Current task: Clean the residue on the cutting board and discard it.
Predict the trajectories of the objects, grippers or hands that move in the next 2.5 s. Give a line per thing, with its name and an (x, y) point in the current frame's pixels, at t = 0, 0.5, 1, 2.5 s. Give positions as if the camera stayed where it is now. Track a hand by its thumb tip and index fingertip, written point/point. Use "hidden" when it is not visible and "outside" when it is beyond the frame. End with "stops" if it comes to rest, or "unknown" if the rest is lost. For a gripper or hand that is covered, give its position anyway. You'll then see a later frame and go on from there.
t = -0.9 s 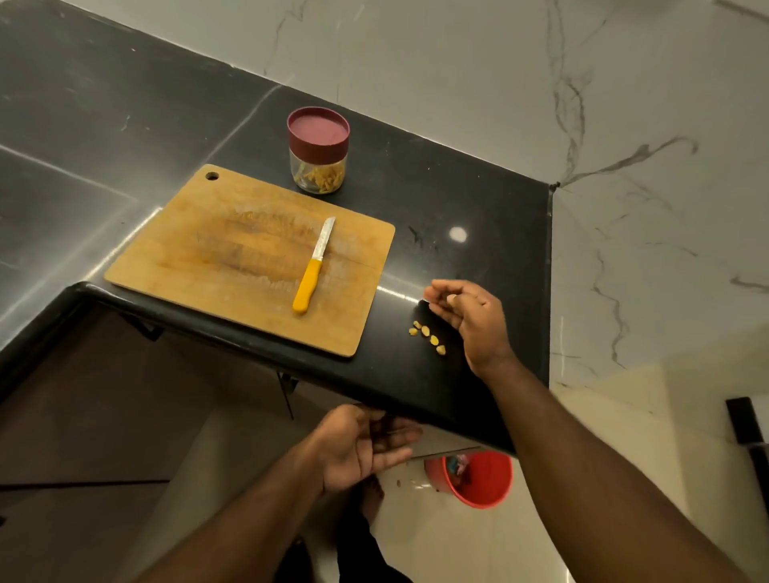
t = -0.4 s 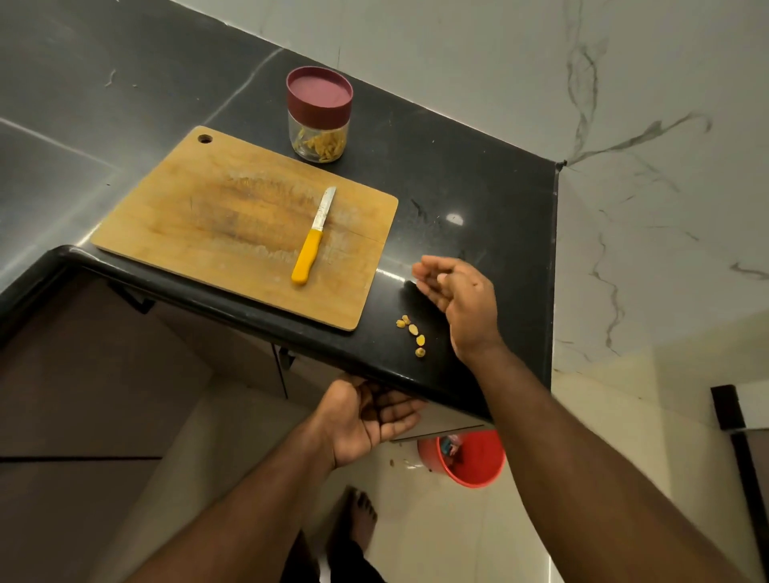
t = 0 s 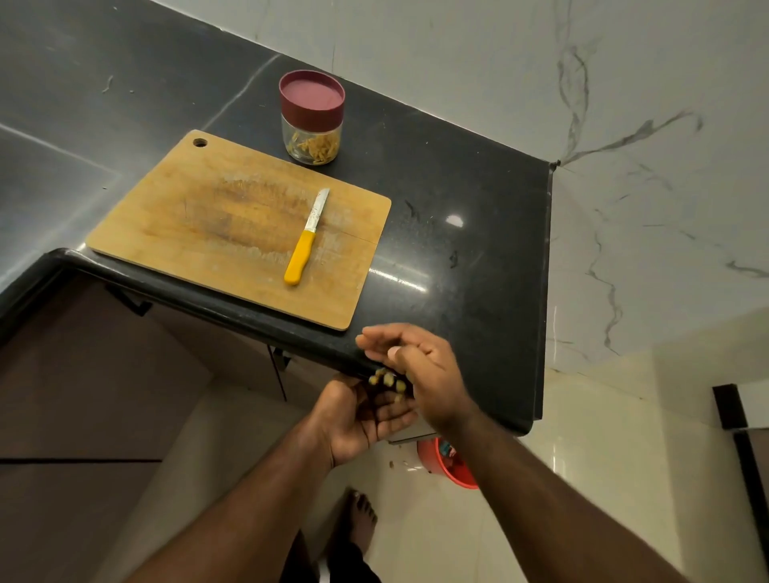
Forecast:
small yellowish food scraps: (388, 381) (398, 422) (397, 426) hidden
left hand: (370, 363)/(405, 379) (391, 372)/(421, 389) (388, 382)/(415, 388) unknown
right hand: (402, 349)/(374, 332) (459, 344)/(443, 323) (408, 356)/(393, 331) (521, 429)/(504, 425)

